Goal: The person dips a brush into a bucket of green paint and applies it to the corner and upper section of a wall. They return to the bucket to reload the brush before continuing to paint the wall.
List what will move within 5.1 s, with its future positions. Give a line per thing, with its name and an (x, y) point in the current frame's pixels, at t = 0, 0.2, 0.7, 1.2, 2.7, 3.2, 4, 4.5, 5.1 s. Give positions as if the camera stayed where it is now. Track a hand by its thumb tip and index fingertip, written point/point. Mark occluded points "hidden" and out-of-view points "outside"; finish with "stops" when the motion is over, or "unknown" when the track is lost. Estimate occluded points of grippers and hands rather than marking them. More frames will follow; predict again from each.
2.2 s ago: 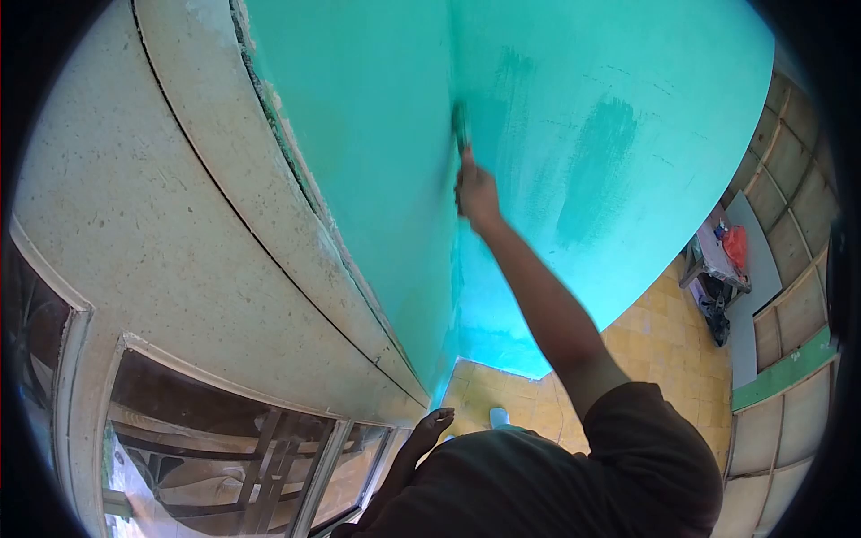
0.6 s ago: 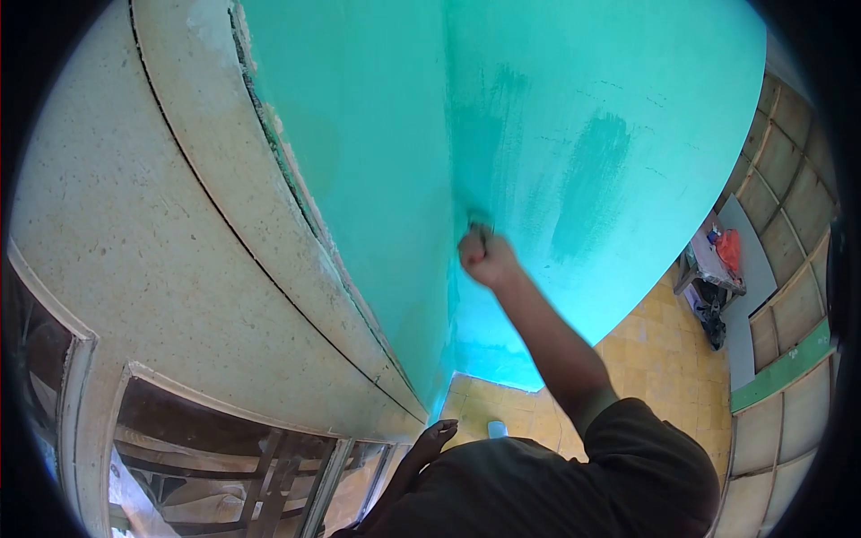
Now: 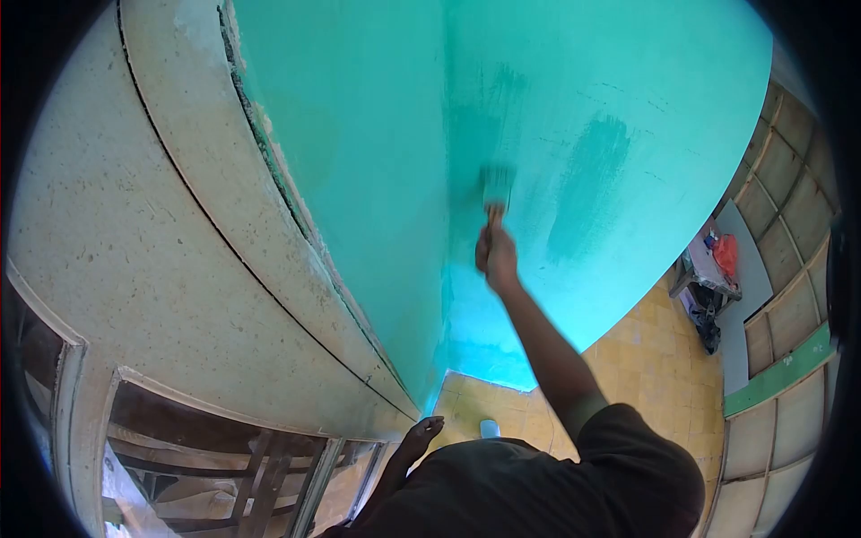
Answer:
wooden-handled paintbrush with green bristles: (495, 203) (481, 304) (534, 23) (489, 229) (496, 262) (551, 134) (546, 136) (526, 269) (632, 163)
left hand: (441, 424)/(443, 420) (438, 426)/(439, 424) (435, 429)/(437, 424) (434, 431)/(436, 428) (430, 435)/(432, 430) (426, 432)/(429, 428) (426, 435)/(429, 432) (430, 439)/(433, 436) (445, 444)/(445, 439)
right hand: (499, 218)/(483, 235) (481, 296)/(471, 311) (543, 47)/(512, 56) (495, 244)/(483, 259) (495, 260)/(494, 275) (553, 153)/(536, 167) (563, 142)/(564, 159) (526, 282)/(518, 294) (634, 188)/(615, 196)

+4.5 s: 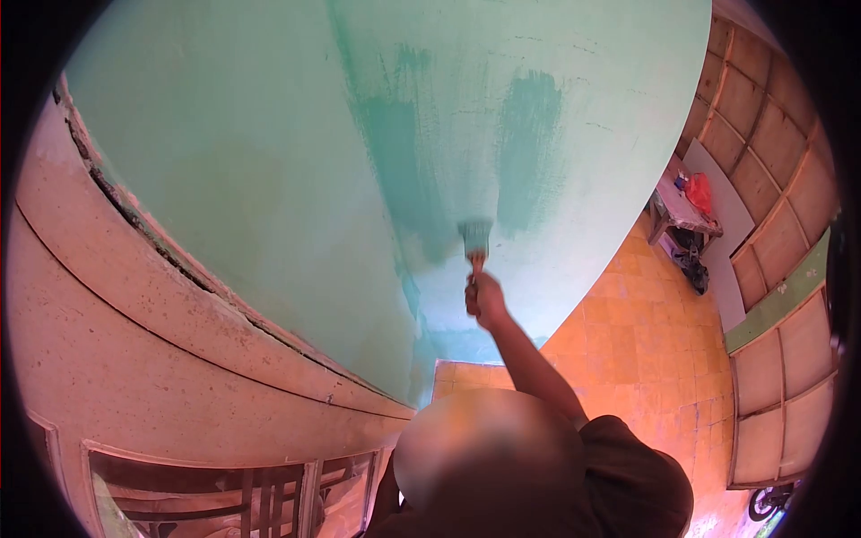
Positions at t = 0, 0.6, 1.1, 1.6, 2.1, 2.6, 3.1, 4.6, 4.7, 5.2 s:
wooden-handled paintbrush with green bristles: (476, 253) (558, 119) (541, 335) (586, 360) (614, 326) (583, 255) (624, 166) (692, 182) (696, 180) (694, 159)
left hand: (417, 441)/(421, 437) (433, 443)/(435, 438) (473, 437)/(471, 430) (582, 385)/(585, 381) (620, 338)/(621, 338) (585, 266)/(586, 271) (628, 177)/(627, 184) (694, 179)/(695, 183) (698, 177)/(699, 181) (696, 158)/(696, 161)
right hand: (479, 267)/(472, 281) (565, 146)/(545, 160) (541, 325)/(540, 348) (595, 384)/(593, 389) (633, 371)/(624, 377) (651, 349)/(646, 353) (643, 308)/(638, 313) (691, 193)/(688, 195) (694, 189)/(691, 190) (696, 168)/(694, 170)

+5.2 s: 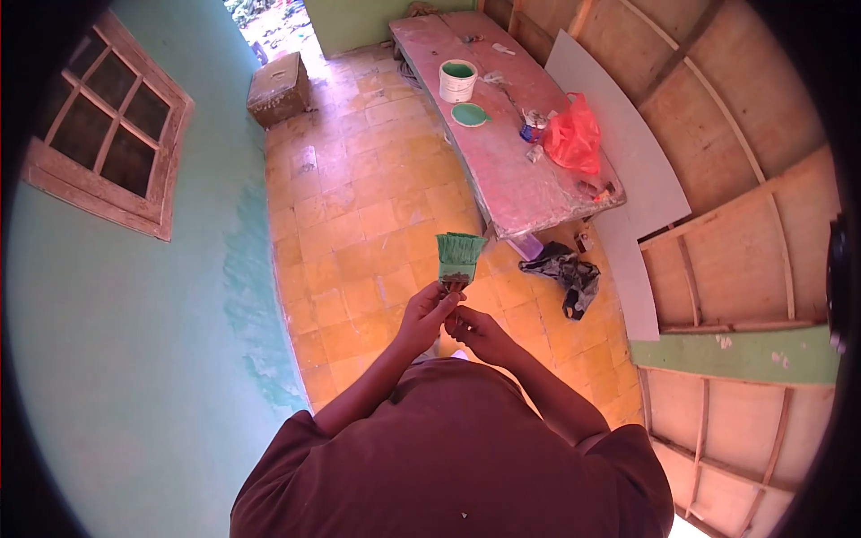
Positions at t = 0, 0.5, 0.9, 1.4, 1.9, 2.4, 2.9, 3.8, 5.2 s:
wooden-handled paintbrush with green bristles: (455, 278) (448, 127) (473, 94) (477, 55) (473, 64) (472, 97) (470, 94) (470, 104) (475, 102)
left hand: (453, 295)/(461, 293) (440, 147)/(443, 147) (404, 106)/(406, 110) (383, 53)/(382, 60) (374, 33)/(375, 39) (368, 31)/(365, 39) (370, 30)/(367, 38) (377, 33)/(374, 41) (392, 41)/(389, 48)
right hand: (452, 328)/(450, 328) (469, 151)/(464, 161) (488, 103)/(489, 112) (488, 59)/(488, 63) (481, 65)/(481, 70) (474, 94)/(478, 105) (469, 92)/(472, 99) (469, 105)/(471, 110) (471, 104)/(474, 109)

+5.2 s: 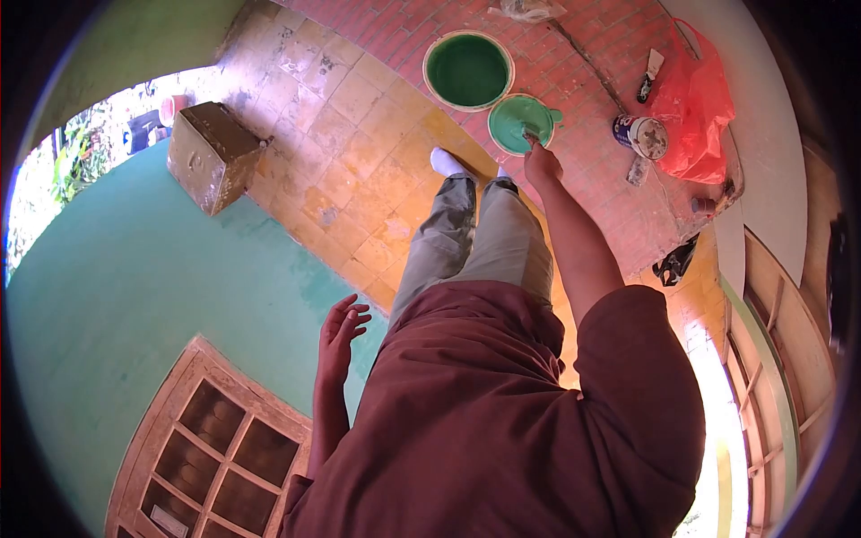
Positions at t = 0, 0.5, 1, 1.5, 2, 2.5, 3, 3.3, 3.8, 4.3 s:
wooden-handled paintbrush with green bristles: (530, 130) (551, 141) (548, 180) (529, 253) (552, 377) (534, 489) (508, 513) (520, 514) (532, 514) (521, 513)
left hand: (354, 312)/(356, 298) (360, 316)/(362, 300) (373, 305)/(378, 284) (334, 285)/(344, 262) (411, 269)/(427, 242) (508, 406)/(520, 387) (522, 455)/(527, 445) unknown
right hand: (528, 150)/(535, 148) (567, 153)/(569, 166) (576, 198)/(563, 208) (546, 250)/(523, 261) (564, 382)/(541, 385) (536, 490)/(526, 488) (499, 511)/(502, 513) (509, 511)/(516, 512) (527, 512)/(534, 511) (519, 512)/(523, 510)

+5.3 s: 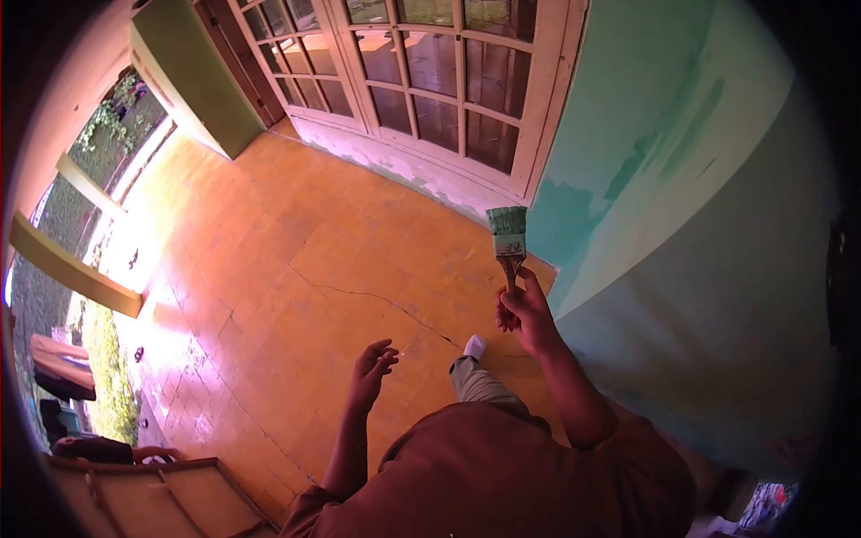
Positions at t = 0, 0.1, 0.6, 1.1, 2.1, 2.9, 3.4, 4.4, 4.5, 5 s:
wooden-handled paintbrush with green bristles: (510, 252) (518, 230) (563, 121) (597, 125) (653, 57) (637, 131) (678, 33) (669, 11) (677, 28) (624, 139)
left hand: (389, 353)/(390, 343) (399, 318)/(401, 310) (454, 163)/(457, 164) (481, 103)/(487, 107) (548, 119)/(554, 129) (549, 110)/(554, 120) (549, 107)/(554, 117) stops
right hand: (509, 294)/(511, 267) (512, 269)/(516, 245) (555, 128)/(547, 131) (588, 125)/(581, 127) (645, 57)/(639, 58) (639, 131)/(632, 127) (670, 36)/(668, 42) (664, 13)/(663, 19) (670, 32)/(666, 36) (626, 137)/(620, 134)

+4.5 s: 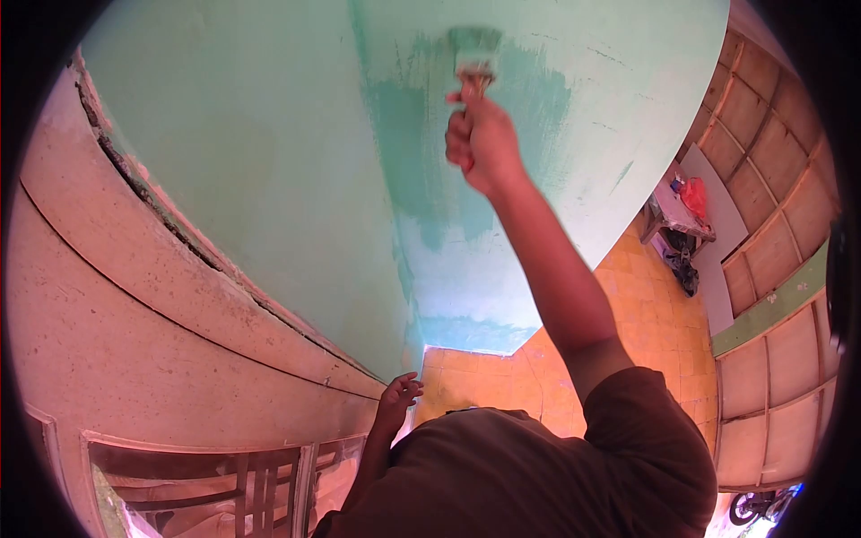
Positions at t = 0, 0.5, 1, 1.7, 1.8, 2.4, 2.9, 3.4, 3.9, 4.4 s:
wooden-handled paintbrush with green bristles: (475, 73) (450, 265) (483, 63) (473, 269) (479, 271) (511, 194) (470, 268) (465, 88) (447, 260) (460, 147)
right hand: (472, 95)/(455, 108) (444, 262)/(437, 271) (477, 95)/(459, 107) (468, 276)/(459, 285) (474, 271)/(466, 280) (507, 216)/(510, 220) (466, 266)/(462, 278) (459, 113)/(445, 128) (443, 263)/(435, 273) (460, 153)/(449, 168)

